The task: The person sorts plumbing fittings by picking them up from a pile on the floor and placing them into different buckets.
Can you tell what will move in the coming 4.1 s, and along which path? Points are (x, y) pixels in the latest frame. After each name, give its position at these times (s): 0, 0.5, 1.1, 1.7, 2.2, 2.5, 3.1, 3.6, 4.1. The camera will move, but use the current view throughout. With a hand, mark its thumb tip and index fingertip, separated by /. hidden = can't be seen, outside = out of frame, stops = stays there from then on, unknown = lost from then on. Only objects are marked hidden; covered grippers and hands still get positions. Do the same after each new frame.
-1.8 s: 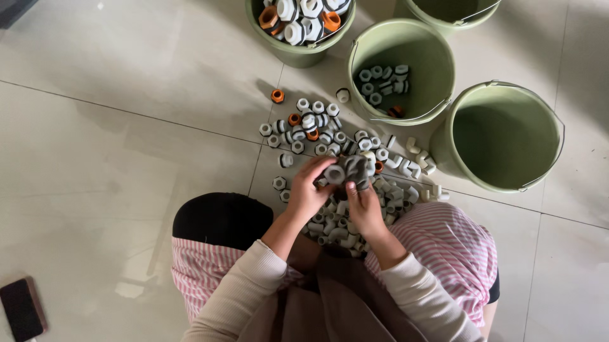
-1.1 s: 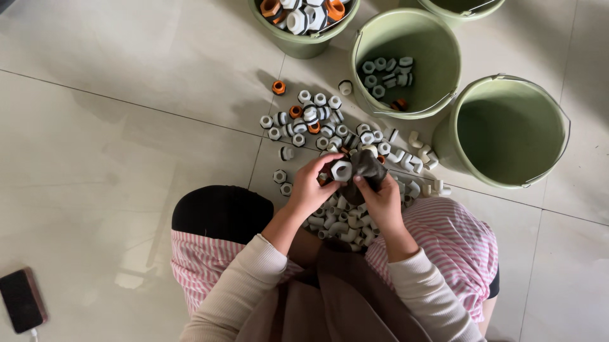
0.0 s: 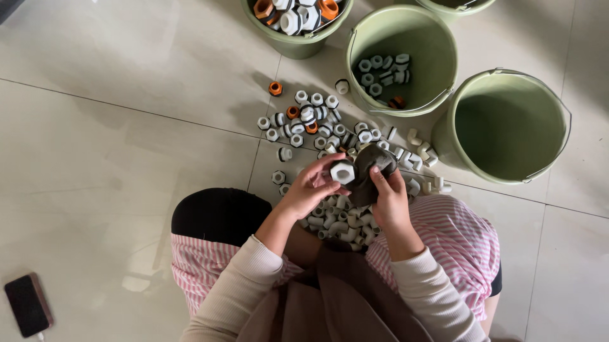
large white fitting with black gasket: (343, 173) (342, 179) (337, 174) (328, 171) (342, 180) (343, 187) (344, 185) (337, 180) (334, 179)
dark brown cloth: (369, 171) (367, 172) (361, 170) (353, 173) (363, 172) (354, 173) (360, 173) (355, 176) (356, 178)
left hand: (340, 186)/(342, 155) (343, 187)/(342, 160) (334, 170)/(337, 156) (324, 163)/(335, 158) (345, 192)/(346, 166) (345, 197)/(346, 182) (347, 197)/(346, 170) (342, 185)/(336, 173) (336, 178)/(330, 169)
right hand: (371, 166)/(372, 157) (354, 177)/(359, 177) (350, 176)/(355, 173) (346, 178)/(349, 170) (356, 171)/(358, 175) (347, 178)/(351, 183) (355, 175)/(355, 177) stops

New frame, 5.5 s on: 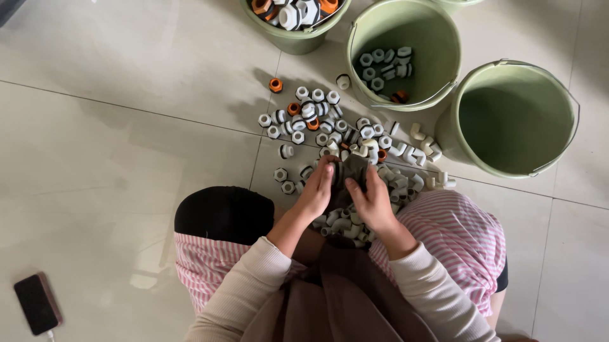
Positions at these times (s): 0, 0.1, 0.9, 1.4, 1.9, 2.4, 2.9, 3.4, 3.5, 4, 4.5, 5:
dark brown cloth: (350, 176) (350, 176) (353, 178) (360, 179) (341, 179) (350, 176) (343, 185) (343, 184) (347, 181) (347, 198) (349, 189) (357, 184)
left hand: (325, 162)/(340, 160) (327, 162)/(339, 161) (342, 187)/(339, 167) (333, 180)/(341, 172) (320, 163)/(335, 168) (326, 172)/(331, 165) (308, 156)/(329, 163) (326, 172)/(336, 173) (329, 178)/(336, 176) (343, 187)/(346, 170) (349, 182)/(341, 152) (344, 187)/(347, 157)
right hand: (351, 179)/(359, 160) (347, 181)/(357, 164) (354, 178)/(368, 161) (357, 164)/(375, 156) (336, 184)/(343, 180) (348, 176)/(354, 161) (345, 178)/(352, 169) (340, 186)/(348, 167) (353, 179)/(352, 165) (357, 168)/(354, 163) (359, 160)/(354, 153) (353, 183)/(350, 170)

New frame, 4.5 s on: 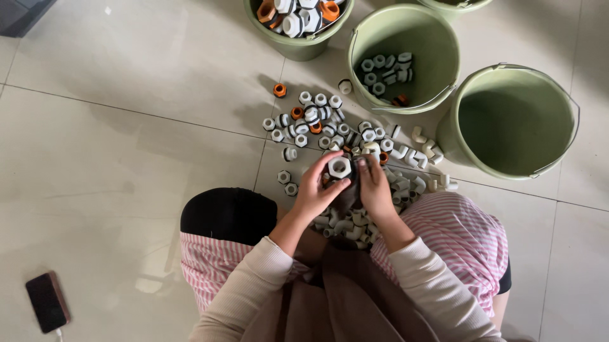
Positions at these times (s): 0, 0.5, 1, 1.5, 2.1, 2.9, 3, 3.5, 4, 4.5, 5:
large white fitting with black gasket: (340, 167) (342, 178) (338, 184) (345, 171) (338, 170) (343, 160) (345, 162) (343, 162) (349, 168) (342, 163) (337, 161)
dark brown cloth: (350, 188) (358, 183) (353, 184) (357, 190) (353, 180) (353, 175) (353, 180) (348, 181) (354, 194) (353, 179) (358, 179)
left hand: (350, 180)/(342, 151) (345, 186)/(347, 156) (334, 163)/(335, 203) (347, 182)/(345, 148) (335, 163)/(334, 157) (339, 163)/(336, 153) (340, 169)/(341, 151) (329, 159)/(337, 147) (345, 173)/(349, 147) (344, 173)/(343, 153) (342, 172)/(331, 145)
right hand: (359, 159)/(355, 154) (355, 183)/(351, 169) (350, 188)/(343, 181) (360, 168)/(361, 175) (345, 174)/(349, 163) (352, 168)/(356, 160) (359, 161)/(357, 158) (356, 168)/(356, 160) (364, 164)/(355, 167) (353, 167)/(352, 161) (372, 162)/(369, 155)

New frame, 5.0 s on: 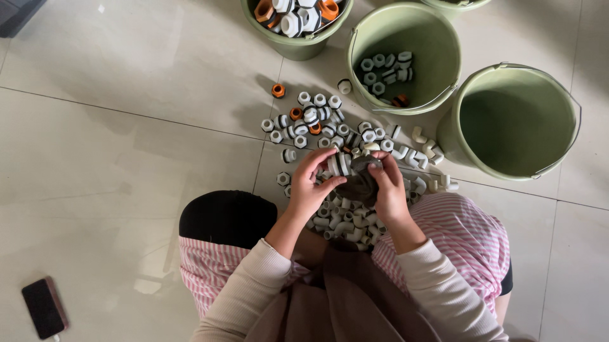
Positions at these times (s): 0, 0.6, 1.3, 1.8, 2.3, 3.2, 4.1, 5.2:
large white fitting with black gasket: (339, 164) (339, 170) (347, 174) (337, 169) (331, 161) (349, 186) (290, 107) hidden
dark brown cloth: (360, 181) (356, 182) (361, 176) (355, 182) (353, 179) (356, 193) (348, 195) (348, 191)
left hand: (344, 176)/(332, 148) (341, 176)/(344, 159) (342, 180)/(354, 169) (338, 176)/(342, 158) (338, 172)/(325, 147) (355, 205)/(349, 170) (291, 110)/(288, 105) (273, 61)/(248, 42)
right hand: (374, 165)/(370, 158) (358, 173)/(361, 168) (364, 164)/(363, 160) (365, 170)/(369, 162) (349, 176)/(357, 167) (365, 198)/(359, 169) (368, 159)/(356, 172) (367, 157)/(348, 167)

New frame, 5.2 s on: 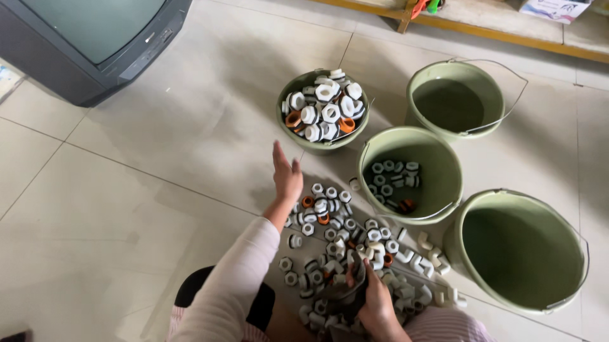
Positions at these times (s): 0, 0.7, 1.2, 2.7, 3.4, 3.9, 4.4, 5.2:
dark brown cloth: (346, 292) (344, 291) (354, 283) (352, 277) (351, 293) (355, 295) (347, 279) (343, 290)
small orange fitting: (294, 207) (319, 256) (338, 291) (346, 265) (351, 277) (360, 291) hidden hidden
left hand: (294, 160)/(276, 143) (310, 224)/(322, 214) (334, 253)/(334, 270) (345, 264)/(353, 263) (348, 273)/(355, 260) (357, 289)/(356, 268) (339, 264)/(353, 256) (337, 265)/(349, 257)
right hand: (368, 259)/(349, 267) (367, 258)/(359, 258) (367, 270)/(377, 258) (350, 274)/(356, 264) (373, 261)/(373, 262) (369, 267)/(369, 259) (338, 280)/(353, 259) (349, 278)/(347, 273)

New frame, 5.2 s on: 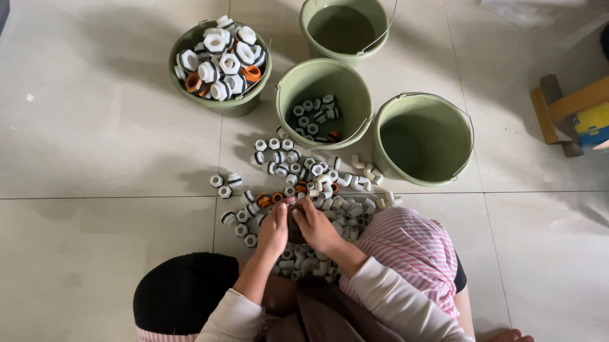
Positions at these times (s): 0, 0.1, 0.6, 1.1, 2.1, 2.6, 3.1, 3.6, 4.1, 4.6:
dark brown cloth: (295, 223) (300, 224) (296, 222) (308, 222) (310, 223) (299, 221) (302, 229) (312, 230) (308, 235) (302, 229)
small orange fitting: hidden hidden (285, 204) (300, 216) (298, 217) (281, 205) (288, 215) (293, 223) (296, 231) (290, 216)
left hand: (282, 204)/(292, 194) (290, 211)/(296, 196) (283, 207)/(284, 185) (305, 222)/(305, 194) (305, 223)/(299, 209) (286, 212)/(283, 194) (294, 222)/(288, 205) (298, 229)/(292, 210) (304, 236)/(299, 222) (299, 221)/(290, 208)
right hand: (297, 211)/(294, 208) (303, 205)/(300, 207) (296, 208)/(297, 205) (306, 196)/(310, 199) (307, 198)/(303, 204) (303, 205)/(300, 209) (306, 207)/(306, 210) (320, 206)/(324, 202) (303, 221)/(308, 218) (304, 215)/(306, 218)

